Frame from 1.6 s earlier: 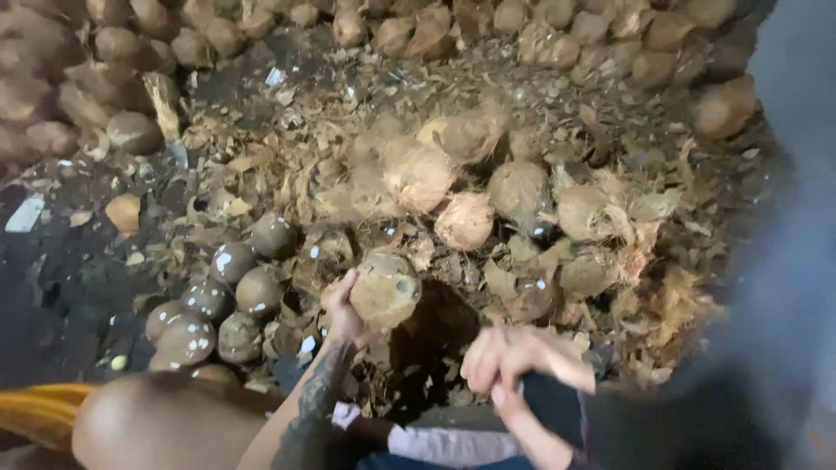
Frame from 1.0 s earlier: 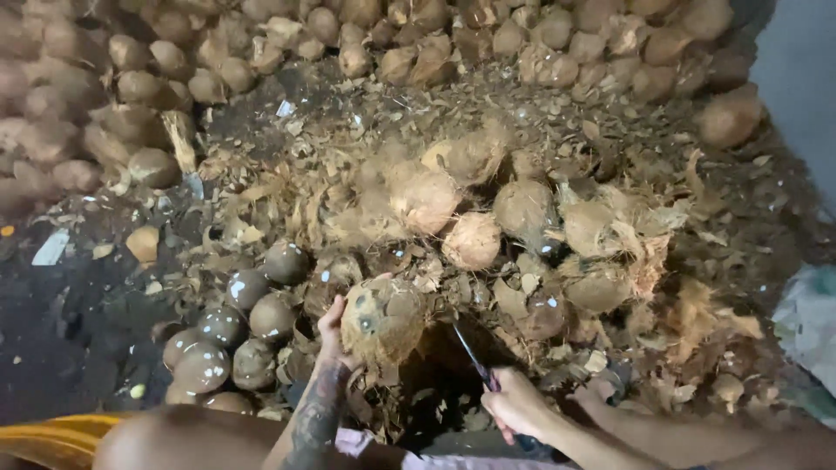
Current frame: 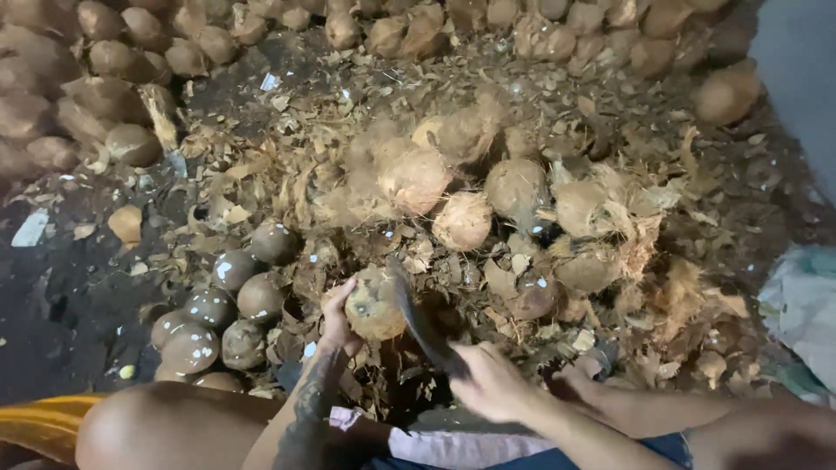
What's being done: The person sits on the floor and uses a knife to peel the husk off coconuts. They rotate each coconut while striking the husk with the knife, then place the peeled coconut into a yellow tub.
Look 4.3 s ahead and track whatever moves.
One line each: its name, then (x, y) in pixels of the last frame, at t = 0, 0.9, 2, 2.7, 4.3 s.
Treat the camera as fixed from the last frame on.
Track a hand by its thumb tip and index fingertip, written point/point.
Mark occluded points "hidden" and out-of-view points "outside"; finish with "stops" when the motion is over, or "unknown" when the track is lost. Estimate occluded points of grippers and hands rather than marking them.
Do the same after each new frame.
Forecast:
curved knife: (428, 333) (463, 320) (463, 359) (451, 319) (435, 356)
left hand: (353, 281)/(378, 279) (333, 274)/(369, 266) (343, 282)/(373, 264) (323, 289)/(378, 272) (368, 283)/(391, 283)
right hand: (463, 388)/(468, 389) (464, 393)/(473, 390) (469, 396)/(472, 394) (475, 378)/(467, 345) (449, 396)/(458, 387)

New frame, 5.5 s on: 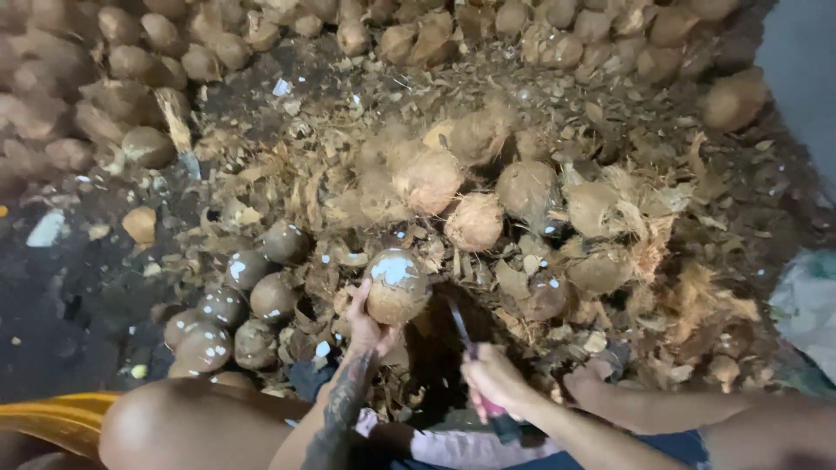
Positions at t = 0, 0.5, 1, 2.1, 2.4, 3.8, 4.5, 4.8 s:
partly shelled coconut: (396, 286) (397, 287) (390, 283) (396, 287) (390, 276) outside outside outside
curved knife: (468, 343) (448, 330) (439, 324) (444, 317) (463, 280) outside outside outside
left hand: (369, 282)/(387, 267) (371, 282)/(388, 268) (364, 279)/(385, 266) (362, 278)/(393, 267) (348, 272)/(390, 258) outside outside outside
right hand: (467, 376)/(463, 357) (466, 371)/(460, 364) (460, 375)/(454, 356) (472, 361)/(461, 354) (467, 343)/(474, 354) outside outside outside

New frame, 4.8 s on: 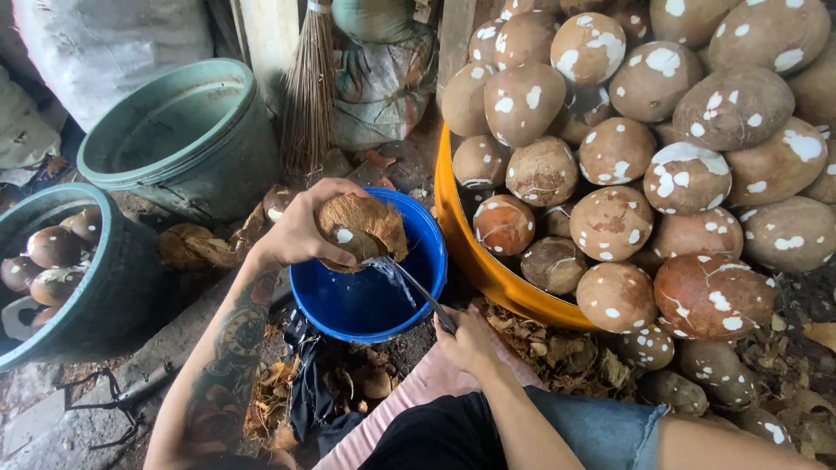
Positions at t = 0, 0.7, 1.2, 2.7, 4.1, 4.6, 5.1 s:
partly shelled coconut: (355, 231) (363, 230) (369, 229) (372, 229) (371, 232) (375, 230) (518, 153)
curved knife: (422, 291) (424, 290) (426, 290) (431, 290) (432, 289) (437, 290) (729, 372)
left hand: (352, 262)/(363, 191) (359, 266)/(376, 198) (361, 268)/(381, 201) (363, 270)/(385, 200) (363, 276)/(387, 207) (368, 269)/(389, 199) (486, 104)/(538, 117)
right hand: (433, 330)/(433, 334) (440, 326)/(439, 332) (444, 327)/(442, 331) (454, 332)/(447, 331) (457, 332)/(447, 331) (457, 336)/(450, 336) (629, 430)/(646, 431)

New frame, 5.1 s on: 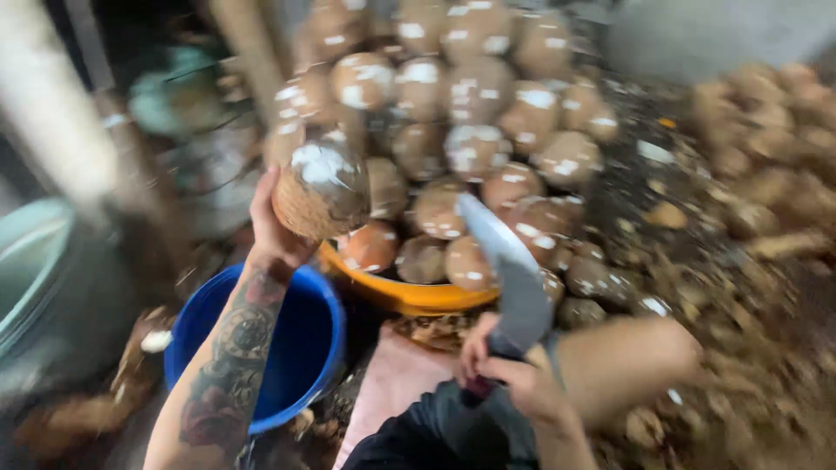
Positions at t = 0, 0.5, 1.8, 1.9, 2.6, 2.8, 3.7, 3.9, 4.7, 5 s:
partly shelled coconut: (321, 191) (652, 162) (584, 305) (586, 309) (587, 296) (582, 312) (599, 317) (597, 312) (605, 308) (595, 310)
curved knife: (513, 290) (815, 340) (657, 380) (602, 395) (632, 408) outside (603, 395) (596, 390) (650, 422) outside
left hand: (273, 164)/(325, 159) (593, 115)/(662, 133) (584, 261)/(598, 291) (584, 264)/(597, 290) (574, 252)/(598, 280) (581, 269)/(594, 294) (593, 279)/(593, 295) (594, 266)/(607, 302) (600, 259)/(617, 300) (591, 267)/(605, 300)
right hand: (471, 365)/(483, 359) (697, 369)/(726, 378) (630, 454)/(618, 451) (577, 430)/(580, 431) (600, 438)/(607, 440) (667, 450)/(681, 465) (578, 433)/(580, 433) (568, 425)/(569, 418) (613, 448)/(622, 449) (640, 460)/(645, 465)

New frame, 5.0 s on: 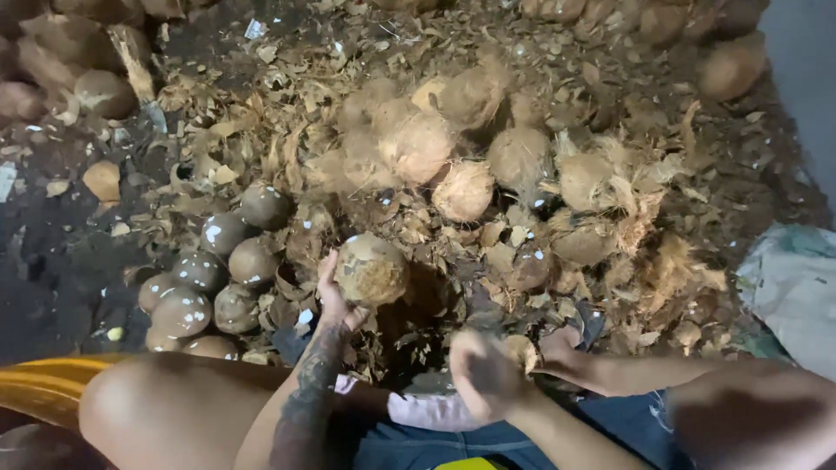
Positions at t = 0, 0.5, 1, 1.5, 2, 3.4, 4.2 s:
partly shelled coconut: (371, 270) (384, 275) (383, 268) (377, 266) (395, 280) (400, 261) (398, 271)
curved knife: (489, 362) (497, 290) (453, 308) (467, 327) (447, 325) (583, 402) (488, 295)
left hand: (334, 254)/(373, 251) (346, 257)/(391, 251) (343, 268)/(377, 254) (341, 260)/(374, 246) (373, 267)/(385, 252) (376, 240)/(405, 238) (363, 249)/(400, 246)
right hand: (457, 367)/(459, 370) (470, 352)/(477, 356) (463, 352)/(462, 352) (462, 363)/(463, 367) (446, 354)/(449, 361) (486, 375)/(495, 380) (464, 323)/(470, 324)

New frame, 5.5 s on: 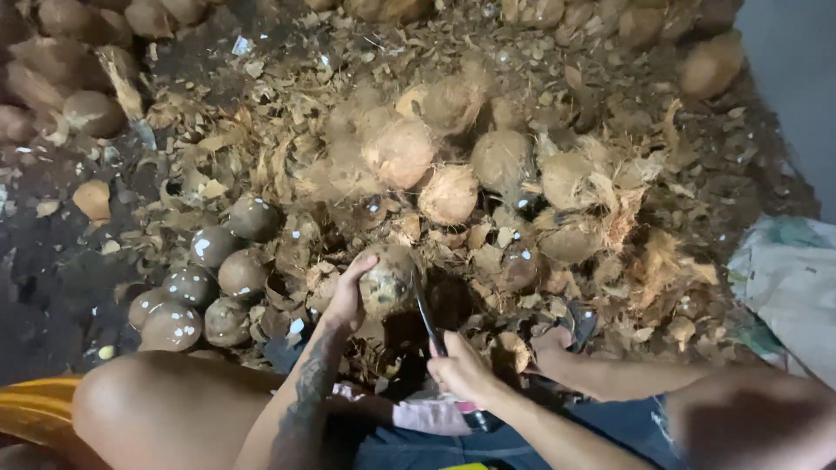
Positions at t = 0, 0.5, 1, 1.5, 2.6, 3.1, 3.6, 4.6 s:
partly shelled coconut: (388, 281) (379, 268) (377, 265) (368, 273) (393, 271) (392, 272) (386, 270) (371, 274)
curved knife: (428, 321) (571, 272) (458, 305) (454, 332) (426, 314) (497, 261) (455, 301) (526, 408)
left hand: (376, 258)/(388, 252) (358, 250)/(374, 248) (333, 248)/(370, 245) (323, 247)/(373, 244) (377, 248)/(398, 256) (367, 248)/(394, 252) (355, 256)/(381, 253) (339, 252)/(369, 252)
right hand: (433, 371)/(435, 358) (472, 342)/(488, 351) (451, 348)/(455, 348) (448, 362)/(449, 360) (448, 360)/(450, 352) (443, 336)/(452, 335) (439, 334)/(446, 348) (456, 365)/(459, 360)

